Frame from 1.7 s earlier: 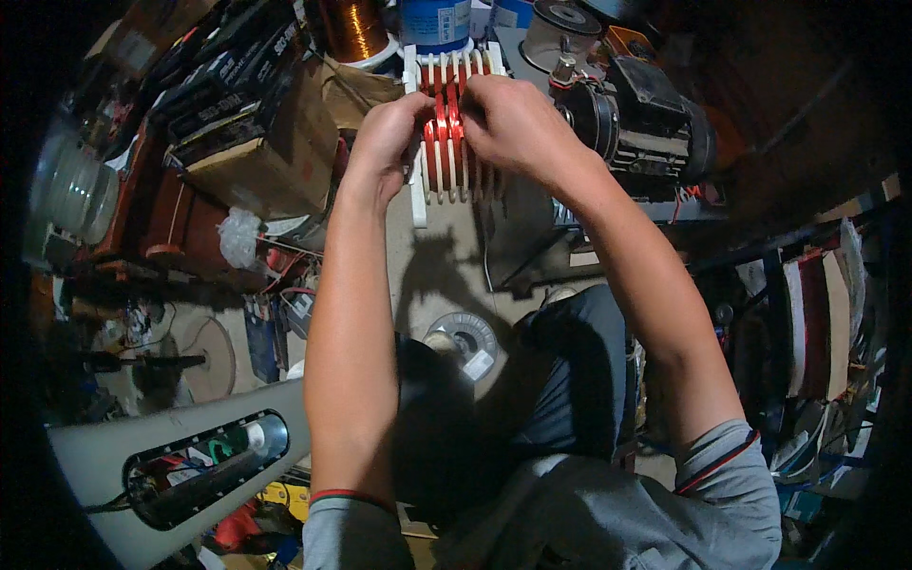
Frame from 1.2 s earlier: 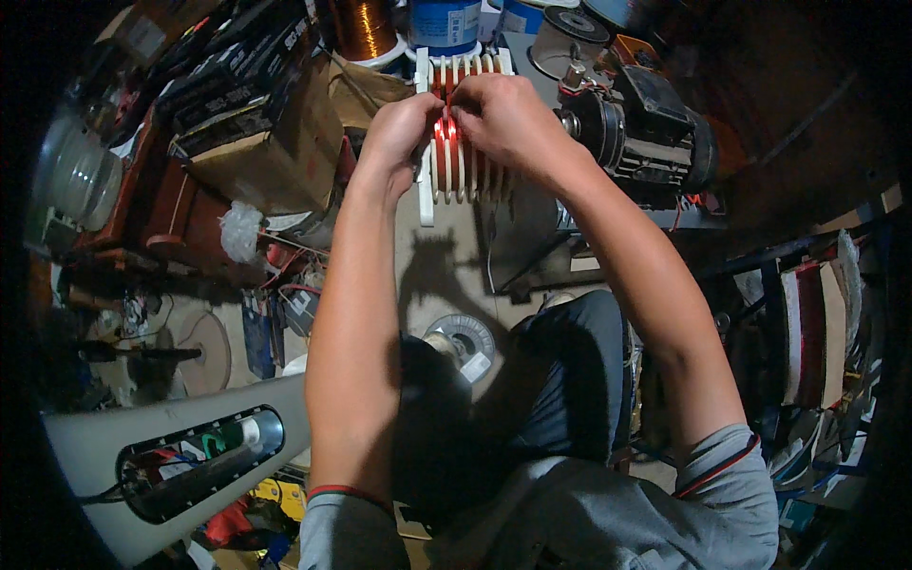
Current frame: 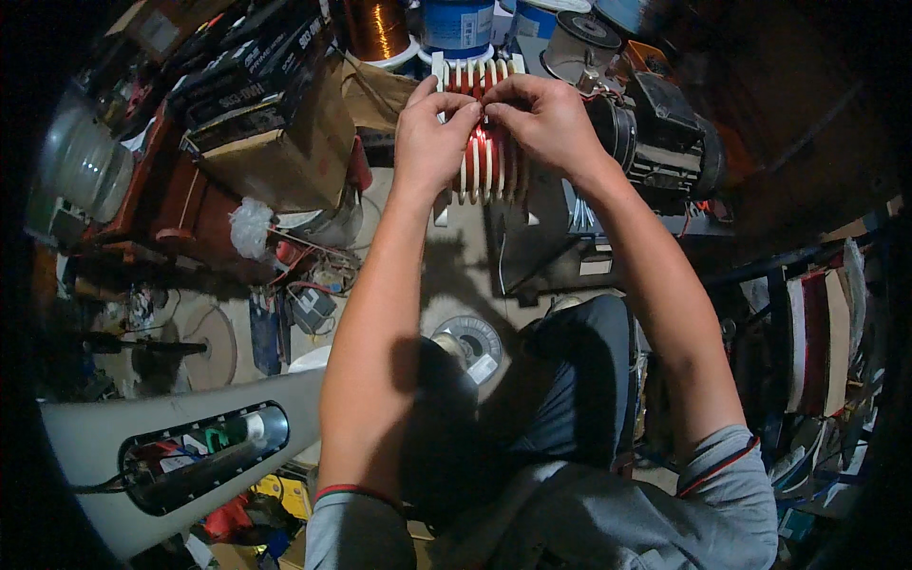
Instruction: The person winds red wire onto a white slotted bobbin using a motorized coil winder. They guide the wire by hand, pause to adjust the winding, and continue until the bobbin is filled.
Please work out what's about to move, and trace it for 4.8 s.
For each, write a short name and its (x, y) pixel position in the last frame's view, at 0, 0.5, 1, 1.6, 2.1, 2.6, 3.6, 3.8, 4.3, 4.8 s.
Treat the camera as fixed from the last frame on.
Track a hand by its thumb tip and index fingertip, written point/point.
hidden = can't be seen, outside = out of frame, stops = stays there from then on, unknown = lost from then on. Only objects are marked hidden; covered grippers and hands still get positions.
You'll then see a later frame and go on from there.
white slotted bobbin with red wire: (480, 131) (485, 131) (480, 130) (481, 129) (481, 131) (485, 130) (482, 129) (484, 128) (489, 129) (500, 128)
left hand: (475, 109)/(467, 100) (483, 116)/(473, 107) (473, 104)/(464, 98) (434, 85)/(442, 88) (444, 87)/(448, 90) (448, 88)/(454, 92) (447, 89)/(453, 96) (450, 89)/(454, 97) (451, 87)/(451, 97) (470, 101)/(453, 95)
right hand: (492, 108)/(491, 100) (494, 106)/(482, 94) (500, 135)/(504, 125) (510, 124)/(483, 115) (513, 124)/(484, 100) (511, 99)/(510, 97) (495, 122)/(514, 105) (502, 125)/(511, 111) (492, 94)/(503, 79) (743, 101)/(744, 101)

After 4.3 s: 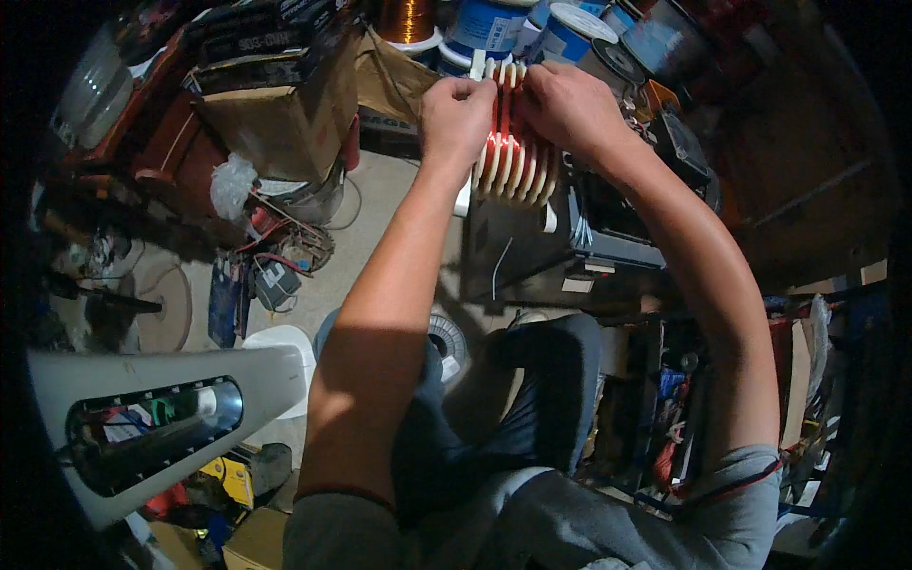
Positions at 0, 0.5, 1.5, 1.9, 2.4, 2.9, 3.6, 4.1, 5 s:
short thin tie wire: hidden hidden hidden hidden hidden (589, 156) (524, 140) (522, 154) (522, 138)
left hand: (488, 83)/(482, 93) (502, 101)/(483, 92) (492, 92)/(496, 106) (510, 93)/(487, 106) (510, 87)/(487, 97) (500, 112)/(495, 109) (520, 121)/(516, 124) (505, 128)/(491, 124) (491, 83)/(492, 120)
right hand: (525, 100)/(538, 88) (740, 154)/(741, 155) (720, 186)/(723, 169) (721, 191)/(724, 183) (741, 193)/(736, 190) (606, 172)/(597, 161) (539, 153)/(539, 141) (537, 164)/(537, 164) (535, 137)/(545, 150)

